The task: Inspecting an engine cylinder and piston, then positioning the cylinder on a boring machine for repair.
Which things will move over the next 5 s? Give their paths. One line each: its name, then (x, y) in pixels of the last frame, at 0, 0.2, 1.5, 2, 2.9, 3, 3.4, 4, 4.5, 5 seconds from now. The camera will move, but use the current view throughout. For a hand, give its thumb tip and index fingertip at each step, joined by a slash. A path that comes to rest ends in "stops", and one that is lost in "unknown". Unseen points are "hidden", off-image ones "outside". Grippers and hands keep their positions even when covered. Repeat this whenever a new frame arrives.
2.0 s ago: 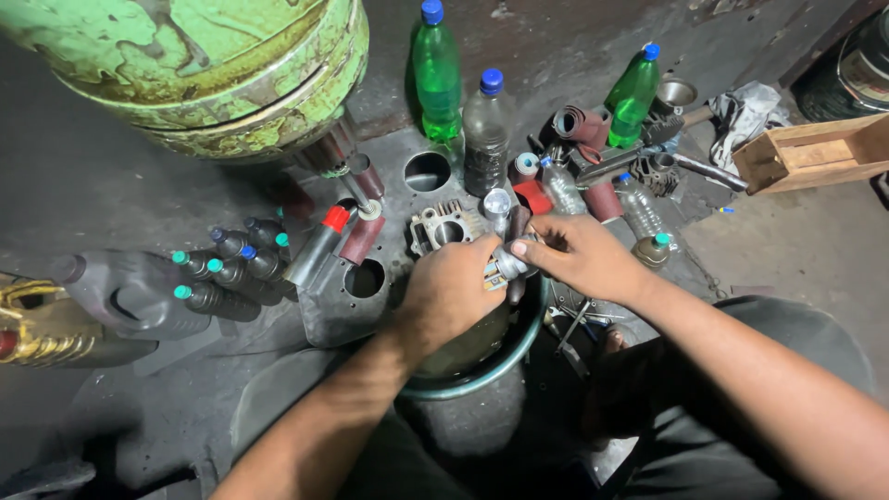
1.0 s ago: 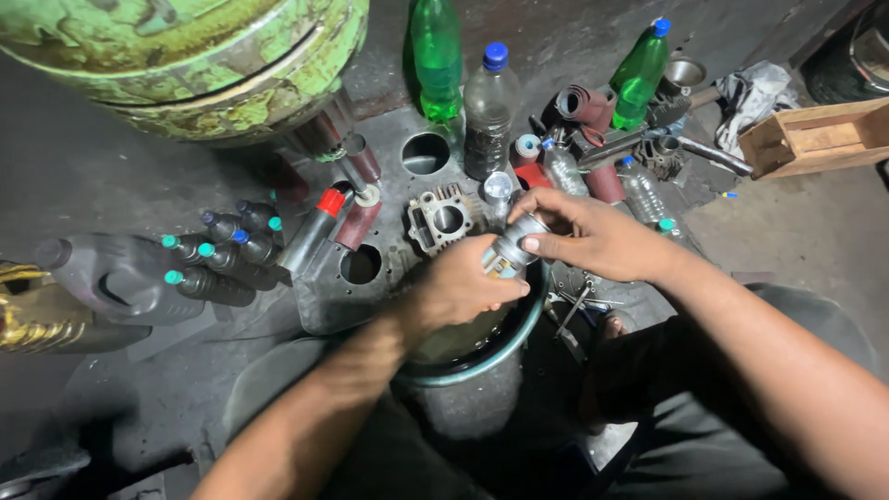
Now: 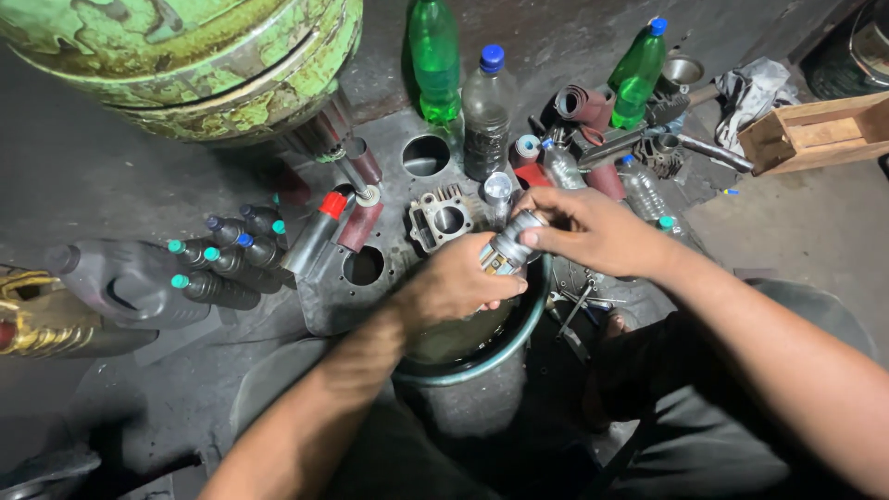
silver cylindrical honing tool: (504, 253) (504, 258) (507, 262) (507, 271) (513, 257) (516, 255) (496, 270) (497, 279) (501, 270) (507, 259)
left hand: (523, 287)/(516, 277) (520, 286)/(516, 271) (526, 291)/(520, 280) (525, 304)/(518, 284) (519, 275)/(509, 240) (514, 273)/(508, 236) (511, 292)/(506, 278) (495, 283)/(493, 269) (488, 263)/(515, 219) (498, 266)/(500, 246)
right hand: (522, 237)/(521, 232) (521, 233)/(527, 240) (513, 235)/(521, 232) (517, 240)/(524, 235) (524, 212)/(526, 216) (526, 212)/(528, 220) (515, 249)/(505, 237) (518, 283)/(515, 270) (517, 289)/(527, 278) (525, 272)/(522, 260)

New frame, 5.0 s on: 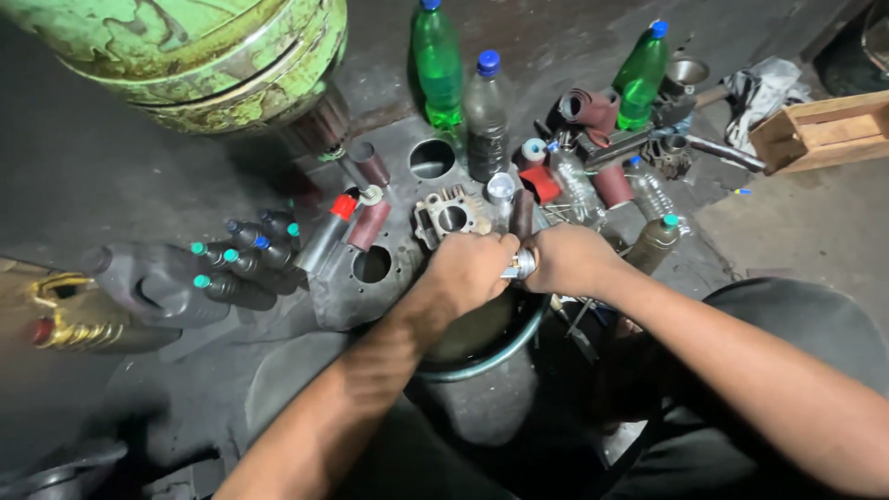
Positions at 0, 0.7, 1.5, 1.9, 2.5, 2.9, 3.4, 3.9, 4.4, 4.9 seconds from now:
silver cylindrical honing tool: (514, 265) (452, 223) (445, 219) (453, 228) (466, 246) (489, 286) (517, 346) (547, 312) (471, 277) (478, 301)
left hand: (505, 271)/(506, 252) (466, 209)/(480, 209) (405, 189)/(463, 192) (413, 196)/(474, 215) (491, 269)/(488, 249) (501, 308)/(497, 296) (519, 330)/(521, 320) (556, 298)/(554, 274) (502, 286)/(496, 275) (471, 312)/(470, 287)
right hand: (531, 277)/(529, 266) (478, 235)/(479, 221) (466, 233)/(467, 210) (479, 227)/(477, 208) (488, 255)/(467, 186) (501, 275)/(489, 249) (528, 376)/(536, 392) (584, 319)/(552, 422) (531, 254)/(487, 225) (511, 302)/(509, 287)

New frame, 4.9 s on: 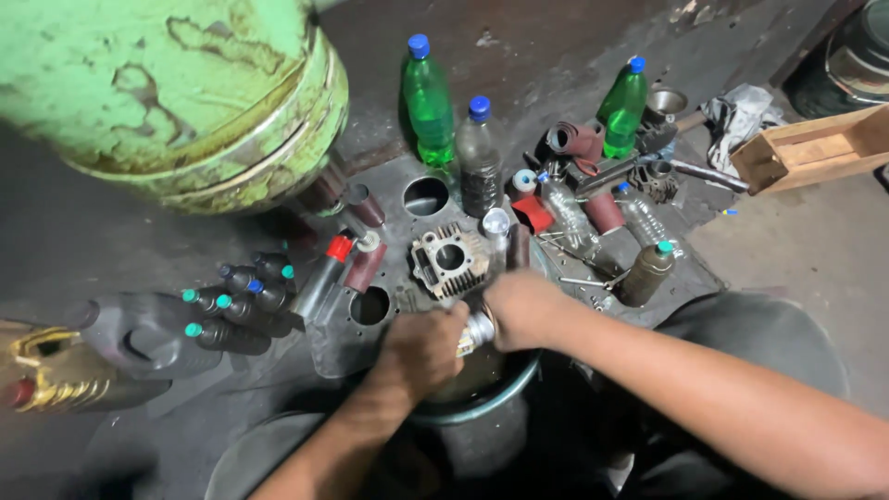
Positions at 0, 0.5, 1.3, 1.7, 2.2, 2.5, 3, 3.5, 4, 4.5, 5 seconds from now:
silver cylindrical honing tool: (469, 335) (446, 329) (478, 357) (459, 325) (466, 349) (486, 384) (461, 339) (467, 351) (464, 394) (480, 349) (443, 278)
left hand: (462, 346)/(461, 320) (464, 330)/(467, 333) (473, 355)/(474, 343) (475, 327)/(481, 320) (465, 368)/(459, 346) (477, 381)/(478, 364) (476, 344)/(485, 333) (451, 360)/(455, 342) (473, 367)/(484, 359) (505, 323)/(492, 315) (464, 299)/(443, 254)
right hand: (502, 334)/(500, 319) (453, 304)/(435, 287) (518, 392)/(518, 375) (481, 292)/(452, 268) (502, 343)/(503, 324) (523, 428)/(540, 410) (473, 300)/(440, 271) (499, 364)/(495, 339) (531, 439)/outside unknown

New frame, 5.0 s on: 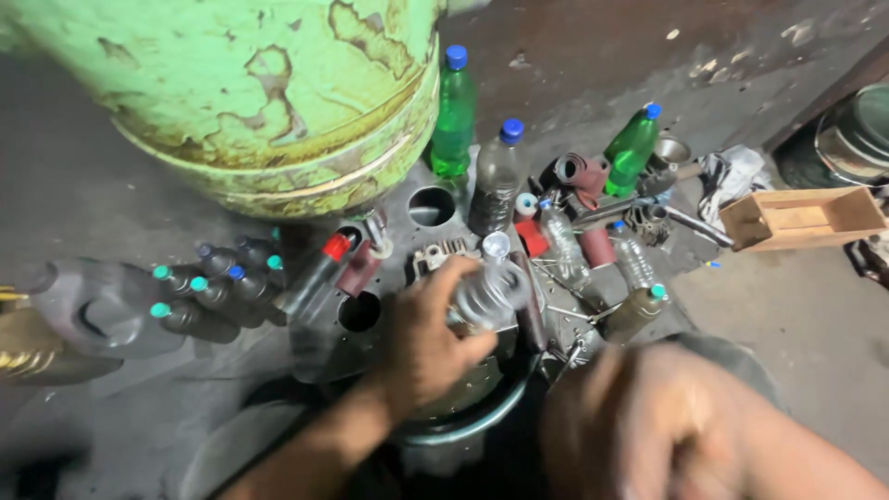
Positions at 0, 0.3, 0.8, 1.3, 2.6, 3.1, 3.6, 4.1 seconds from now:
silver cylindrical honing tool: (479, 303) (475, 327) (490, 331) (481, 324) (478, 309) (478, 309) (476, 302) (474, 298)
left hand: (498, 327)/(482, 277) (496, 356)/(495, 334) (486, 356)/(482, 304) (484, 348)/(479, 316) (474, 324)/(483, 281) (474, 329)/(476, 290) (475, 328)/(480, 278) (473, 324)/(477, 274)
right hand: (627, 462)/(618, 461) (514, 312)/(488, 272) (510, 311)/(511, 295) (499, 306)/(506, 292) (497, 299)/(511, 296) (493, 303)/(503, 288) (495, 308)/(498, 278) (495, 306)/(499, 277)

